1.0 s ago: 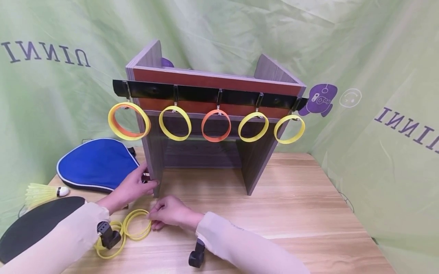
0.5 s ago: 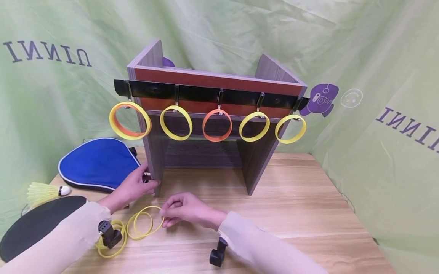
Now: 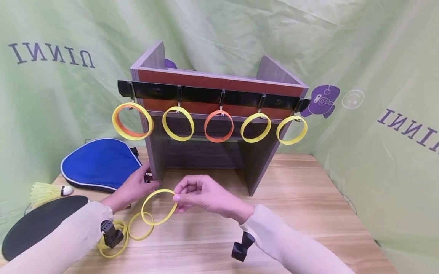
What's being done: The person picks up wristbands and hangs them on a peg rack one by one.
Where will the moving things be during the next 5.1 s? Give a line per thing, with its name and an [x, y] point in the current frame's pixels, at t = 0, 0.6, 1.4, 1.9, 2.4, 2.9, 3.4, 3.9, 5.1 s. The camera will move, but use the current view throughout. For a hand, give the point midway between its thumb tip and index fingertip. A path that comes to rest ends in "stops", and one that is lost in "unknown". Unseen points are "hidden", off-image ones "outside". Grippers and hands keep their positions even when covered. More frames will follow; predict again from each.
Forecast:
yellow wristband: [159, 207] [169, 142] [179, 122] stops
yellow wristband: [141, 226] [141, 226] [141, 226] [141, 226] [141, 226] [141, 226] [141, 226] [142, 226] [175, 203]
right hand: [173, 201] [189, 149] [195, 132] [191, 138] [172, 170] [156, 209] [150, 217] [152, 219] [184, 200]

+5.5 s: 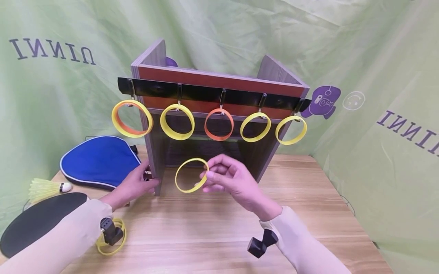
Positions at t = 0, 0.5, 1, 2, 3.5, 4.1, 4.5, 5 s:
yellow wristband: [192, 175] [212, 129] [218, 123] stops
yellow wristband: [112, 232] [112, 232] [112, 232] [112, 232] [112, 232] [112, 231] [114, 233] [155, 218]
right hand: [204, 174] [227, 139] [229, 134] [208, 161] [121, 226] [122, 227] [122, 229] [164, 214]

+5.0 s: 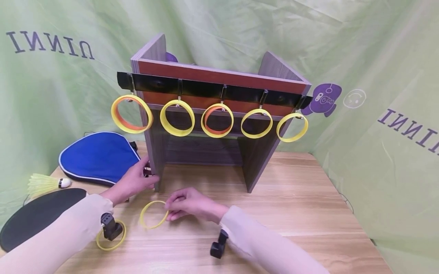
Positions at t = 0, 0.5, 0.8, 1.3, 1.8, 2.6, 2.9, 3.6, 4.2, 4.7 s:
yellow wristband: [154, 215] [203, 187] [227, 165] [257, 125] stops
right hand: [164, 210] [215, 184] [241, 165] [269, 137] [269, 137] [239, 155] [196, 181] [126, 224] stops

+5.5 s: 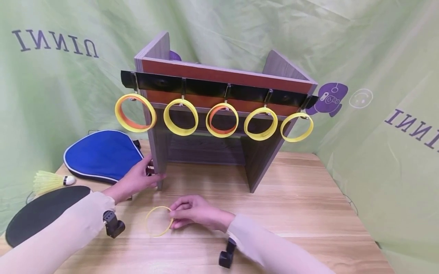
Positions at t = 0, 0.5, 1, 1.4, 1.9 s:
yellow wristband: [159, 221] [217, 202] [277, 159] [300, 130] [300, 127]
right hand: [168, 217] [228, 201] [292, 161] [315, 136] [316, 133]

